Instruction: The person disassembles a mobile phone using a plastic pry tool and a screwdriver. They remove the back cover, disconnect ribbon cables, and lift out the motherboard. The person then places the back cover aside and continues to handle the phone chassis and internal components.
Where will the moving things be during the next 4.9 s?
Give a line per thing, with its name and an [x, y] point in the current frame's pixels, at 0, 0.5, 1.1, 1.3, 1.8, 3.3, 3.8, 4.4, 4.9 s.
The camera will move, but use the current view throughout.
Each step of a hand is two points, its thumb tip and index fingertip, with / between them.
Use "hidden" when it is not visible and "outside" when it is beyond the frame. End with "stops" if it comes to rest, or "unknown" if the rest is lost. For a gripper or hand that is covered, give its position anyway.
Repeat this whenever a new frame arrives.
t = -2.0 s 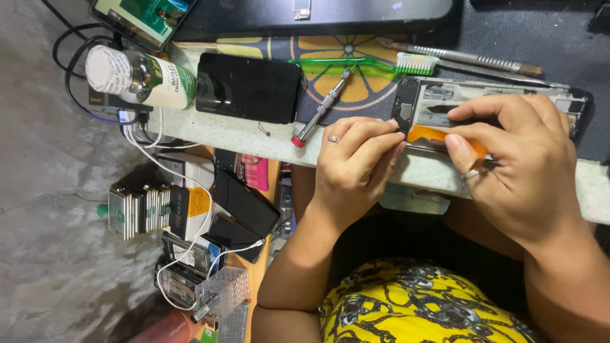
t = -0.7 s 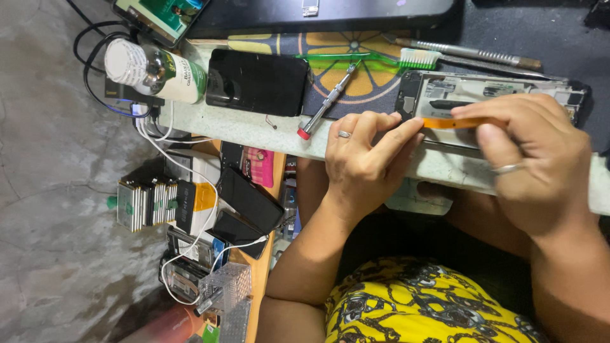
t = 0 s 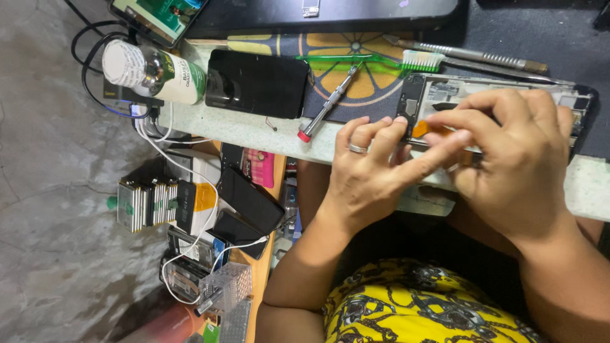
silver screwdriver with red cap: [329, 104] [329, 104] [306, 123] [315, 108] [363, 61] [418, 55] [411, 50] [397, 49] [397, 52]
orange ribbon cable: [437, 131] [447, 134] [447, 134] [450, 134] [451, 134] [448, 134] [447, 135] [450, 134] [441, 125]
left hand: [406, 146]/[463, 134] [387, 150]/[412, 121] [290, 149]/[290, 123] [312, 108]/[299, 90] [385, 62]/[364, 18] [426, 56]/[431, 9] [421, 50]/[409, 7] [420, 54]/outside [414, 53]/[393, 6]
right hand: [444, 143]/[438, 120] [447, 142]/[459, 126] [449, 144]/[458, 126] [448, 139]/[462, 125] [448, 138]/[461, 122] [442, 148]/[457, 124] [440, 148]/[457, 124] [445, 147]/[460, 125] [456, 135]/[459, 120]

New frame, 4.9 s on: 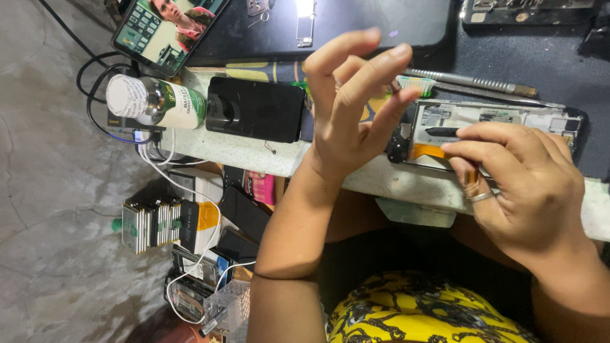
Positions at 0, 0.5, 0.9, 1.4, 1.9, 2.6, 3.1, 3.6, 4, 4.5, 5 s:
silver screwdriver with red cap: [393, 87] [398, 87] [397, 82] [378, 80] [407, 94] [413, 101] [403, 85] [413, 89] [426, 87] [418, 89] [428, 81]
opened phone chassis: [486, 140] [491, 139] [492, 141] [490, 141] [495, 139] [494, 139] [494, 139] [495, 139] [498, 140] [500, 141] [501, 136]
left hand: [409, 87]/[387, 50] [411, 85]/[396, 53] [412, 83]/[399, 42] [412, 80]/[353, 35] [434, 117]/[380, 39] [434, 115]/[394, 45] [423, 90]/[390, 54] [429, 90]/[411, 58] [428, 90]/[431, 55] [430, 80]/[425, 43] [424, 85]/[423, 52]
right hand: [453, 162]/[456, 148] [464, 160]/[460, 147] [478, 173]/[456, 153] [472, 162]/[454, 149] [439, 161]/[454, 142] [432, 165]/[456, 147] [435, 165]/[455, 149] [439, 164]/[455, 148] [441, 163]/[456, 151] [440, 161]/[458, 147] [446, 163]/[460, 146]

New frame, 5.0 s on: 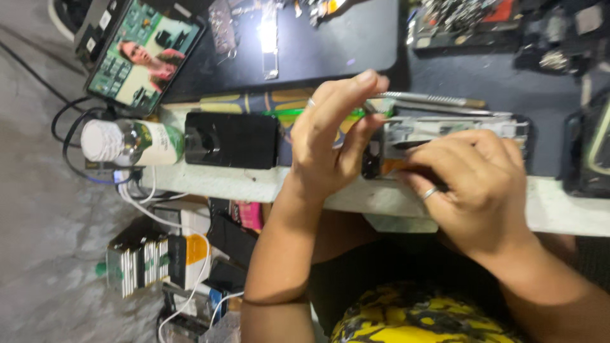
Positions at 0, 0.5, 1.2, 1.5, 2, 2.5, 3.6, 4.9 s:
silver screwdriver with red cap: [372, 108] [367, 117] hidden hidden hidden [375, 117] [366, 129] [359, 136]
orange ribbon cable: [394, 166] [400, 168] [392, 172] [397, 175] [399, 166] [393, 167] [407, 167] [397, 163]
opened phone chassis: [448, 149] [451, 151] [442, 159] [449, 163] [453, 152] [452, 151] [452, 153] [448, 149]
left hand: [372, 111]/[361, 85] [380, 112]/[354, 91] [370, 120]/[359, 93] [371, 123]/[365, 102] [376, 118]/[371, 97] [378, 117]/[362, 92] [378, 133]/[337, 93] [355, 136]/[348, 112]
right hand: [406, 177]/[414, 161] [412, 183]/[421, 163] [400, 183]/[411, 174] [404, 186]/[415, 177] [408, 163]/[423, 159] [405, 167]/[420, 158] [402, 172]/[415, 141] [409, 187]/[407, 154]

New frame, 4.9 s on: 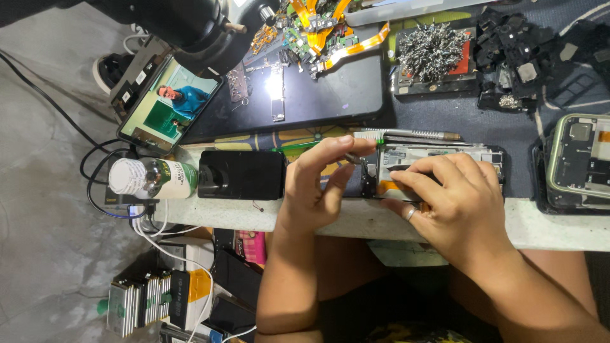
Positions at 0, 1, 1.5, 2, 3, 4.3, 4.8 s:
silver screwdriver with red cap: [355, 159] [340, 157] [343, 161] [348, 160] [345, 157] [352, 167] [368, 174]
left hand: [351, 162]/[344, 137] [354, 156]/[331, 136] [362, 164]/[343, 145] [359, 160]/[339, 138] [354, 164]/[312, 124] [367, 166]/[343, 148] [374, 174]/[368, 158]
right hand: [402, 209]/[398, 178] [388, 207]/[398, 179] [388, 207]/[399, 180] [389, 208]/[399, 181] [392, 200]/[398, 180] [388, 207]/[403, 185] [395, 203]/[402, 183]

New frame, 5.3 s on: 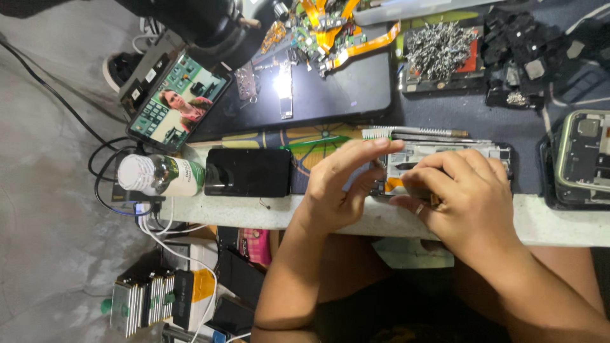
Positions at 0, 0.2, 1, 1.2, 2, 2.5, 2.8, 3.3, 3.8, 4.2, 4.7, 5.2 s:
silver screwdriver with red cap: [379, 165] [374, 169] [378, 163] [373, 160] [372, 163] [372, 163] [369, 165] [368, 160] [368, 160] [347, 159] [341, 184] [355, 172]
left hand: [380, 168]/[376, 144] [385, 166]/[373, 142] [381, 168]/[374, 141] [380, 167]/[370, 137] [381, 167]/[369, 140] [381, 167]/[372, 143] [384, 168]/[367, 138] [377, 164]/[343, 124] [380, 166]/[350, 125] [363, 160]/[333, 132] [352, 184]/[328, 140] [370, 178]/[352, 129]

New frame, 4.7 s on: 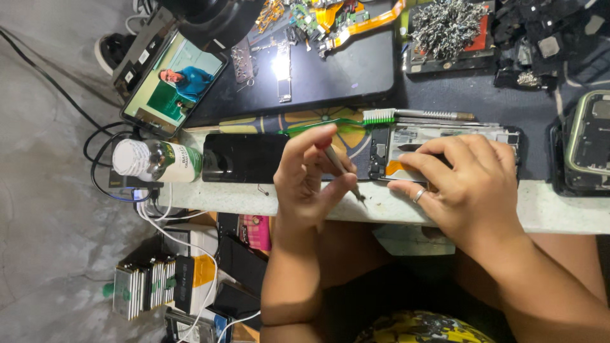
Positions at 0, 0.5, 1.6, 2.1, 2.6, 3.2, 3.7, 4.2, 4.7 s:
silver screwdriver with red cap: [341, 170] [356, 158] [341, 153] [354, 159] [360, 154] [352, 149] [348, 150] stops
left hand: [353, 169]/[327, 123] [371, 164]/[352, 112] [346, 155]/[318, 137] [354, 157]/[339, 148] [357, 151]/[348, 134] [379, 151]/[346, 125] [363, 150]/[335, 127] [361, 148]/[332, 130] [362, 152]/[328, 136]

